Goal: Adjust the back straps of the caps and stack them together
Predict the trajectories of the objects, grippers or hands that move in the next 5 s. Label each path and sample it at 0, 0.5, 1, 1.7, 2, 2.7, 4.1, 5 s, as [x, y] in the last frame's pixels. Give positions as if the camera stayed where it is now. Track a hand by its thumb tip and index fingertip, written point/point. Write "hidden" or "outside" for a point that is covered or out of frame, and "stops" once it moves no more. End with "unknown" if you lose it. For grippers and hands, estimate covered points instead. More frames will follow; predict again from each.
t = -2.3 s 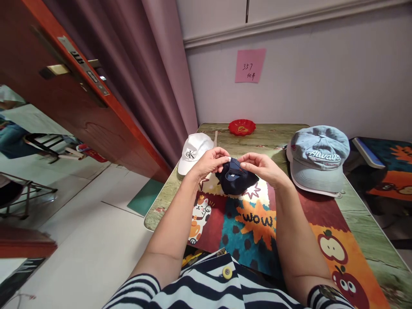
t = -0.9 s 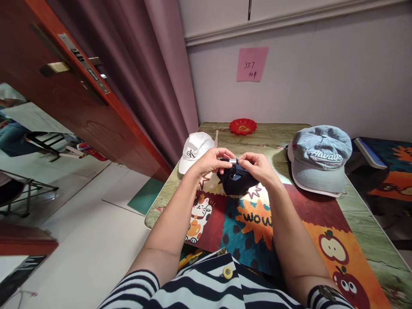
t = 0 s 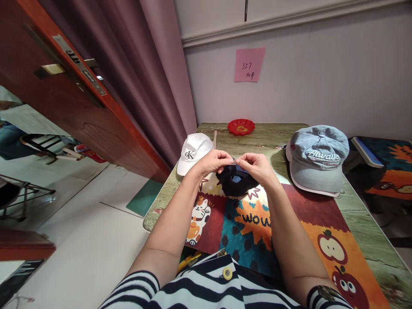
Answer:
navy blue cap: [236, 180] [236, 176] [231, 166] [229, 157] [232, 159] [231, 160] [235, 165] [234, 152]
left hand: [237, 162]/[232, 165] [237, 160]/[234, 164] [228, 152]/[223, 157] [226, 152]/[223, 155] [231, 155]/[229, 159] [231, 160]/[229, 162] [210, 142]/[221, 139] [211, 142]/[225, 138]
right hand: [235, 161]/[240, 167] [236, 159]/[241, 166] [242, 166]/[244, 172] [244, 157]/[246, 165] [244, 159]/[247, 167] [241, 172]/[245, 171] [286, 144]/[255, 138] [265, 144]/[243, 147]

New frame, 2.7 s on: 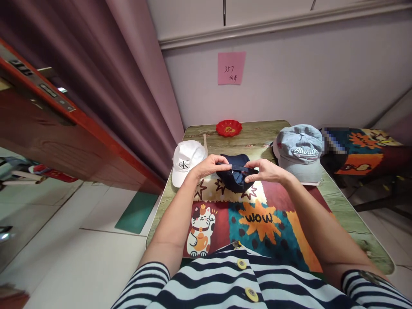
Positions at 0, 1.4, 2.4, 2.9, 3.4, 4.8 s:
navy blue cap: [237, 173] [241, 177] [238, 164] [241, 156] [323, 99] [305, 148]
left hand: [232, 169]/[229, 171] [209, 154]/[218, 147] [209, 153]/[222, 147] [211, 157]/[226, 154] [236, 185]/[237, 186] [236, 189]/[238, 188]
right hand: [243, 179]/[244, 176] [282, 151]/[251, 145] [263, 152]/[241, 155] [260, 163]/[263, 160] [334, 130]/[332, 126] [316, 168]/[319, 170]

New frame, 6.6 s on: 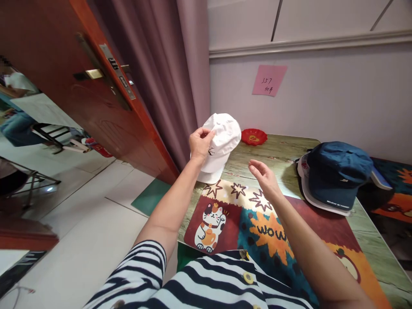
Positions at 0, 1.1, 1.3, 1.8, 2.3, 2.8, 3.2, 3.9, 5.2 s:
white cap with CK logo: [219, 142] [254, 177] [258, 178] [260, 171] [258, 167] [262, 178] [253, 192] [248, 188] [242, 191]
left hand: [214, 132]/[211, 136] [227, 154]/[253, 152] [229, 150]/[252, 152] [234, 150]/[250, 152] [237, 148]/[244, 147] [249, 162]/[246, 162] [252, 174]/[249, 175] [249, 179]/[243, 176] [231, 183]/[232, 181]
right hand: [251, 166]/[250, 162] [287, 167]/[266, 157] [299, 164]/[273, 155] [295, 156]/[279, 151] [288, 153]/[278, 154] [287, 174]/[284, 170] [257, 191]/[262, 185] [251, 191]/[252, 191] [244, 180]/[248, 184]

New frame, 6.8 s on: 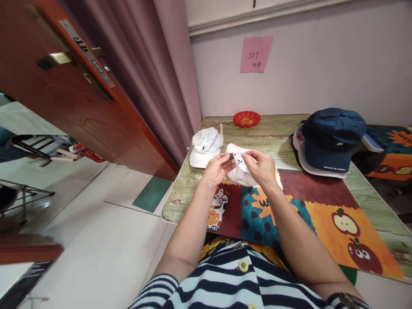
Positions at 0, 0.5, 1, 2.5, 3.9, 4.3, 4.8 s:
left hand: [231, 155]/[228, 156] [232, 156]/[229, 156] [235, 155]/[231, 156] [238, 159]/[235, 158] [240, 159]/[238, 159] [241, 158]/[239, 159] [238, 160]/[236, 160]
right hand: [243, 155]/[243, 159] [241, 157]/[242, 161] [241, 160]/[241, 163] [248, 163]/[246, 164] [253, 158]/[249, 165] [256, 155]/[258, 161] [256, 158]/[257, 163]

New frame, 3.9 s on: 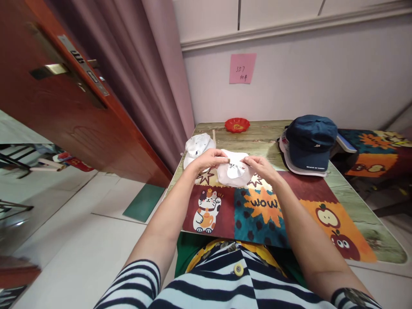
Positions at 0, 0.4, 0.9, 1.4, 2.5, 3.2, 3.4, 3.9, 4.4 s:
white cap with CK logo: [234, 170] [238, 169] [236, 170] [236, 166] [240, 156] [242, 152] [246, 150] [239, 151] [240, 148]
left hand: [230, 162]/[229, 162] [232, 160]/[230, 162] [229, 162]/[227, 163] [222, 171]/[223, 162] [216, 138]/[229, 136] [217, 134]/[231, 132] [224, 137]/[237, 138] [212, 134]/[233, 134] [216, 133]/[238, 133]
right hand: [243, 160]/[240, 167] [245, 158]/[247, 163] [246, 160]/[247, 165] [251, 172]/[249, 170] [272, 135]/[250, 133] [261, 144]/[251, 141] [262, 141]/[252, 141] [256, 156]/[249, 151] [255, 155]/[250, 151]

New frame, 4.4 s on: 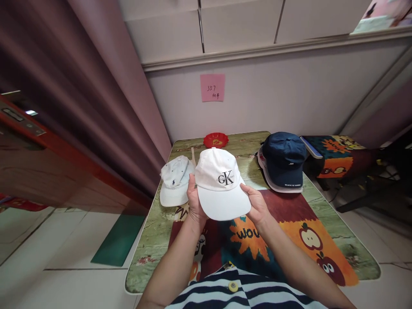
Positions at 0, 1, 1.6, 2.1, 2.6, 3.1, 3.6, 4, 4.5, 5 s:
white cap with CK logo: [221, 182] [291, 136] [284, 153] [284, 152] [283, 154] [285, 157] stops
white cap with small dark emblem: [176, 180] [176, 180] [176, 180] [176, 180] [176, 180] [179, 182] [179, 181] [178, 173] [225, 192] [230, 200]
left hand: [192, 173]/[216, 166] [228, 209]/[230, 211] [227, 208]/[229, 211] [227, 210]/[229, 213] [228, 214]/[231, 213] [175, 172]/[169, 169] [169, 170]/[169, 171] [172, 158]/[171, 160] [210, 180]/[209, 181] [217, 178]/[222, 186]
right hand: [238, 187]/[232, 182] [308, 157]/[307, 153] [297, 167]/[299, 170] [281, 158]/[311, 152] [270, 163]/[301, 149] [230, 184]/[236, 173] [229, 183]/[234, 175] [226, 182]/[226, 177] [239, 175]/[231, 167] unknown

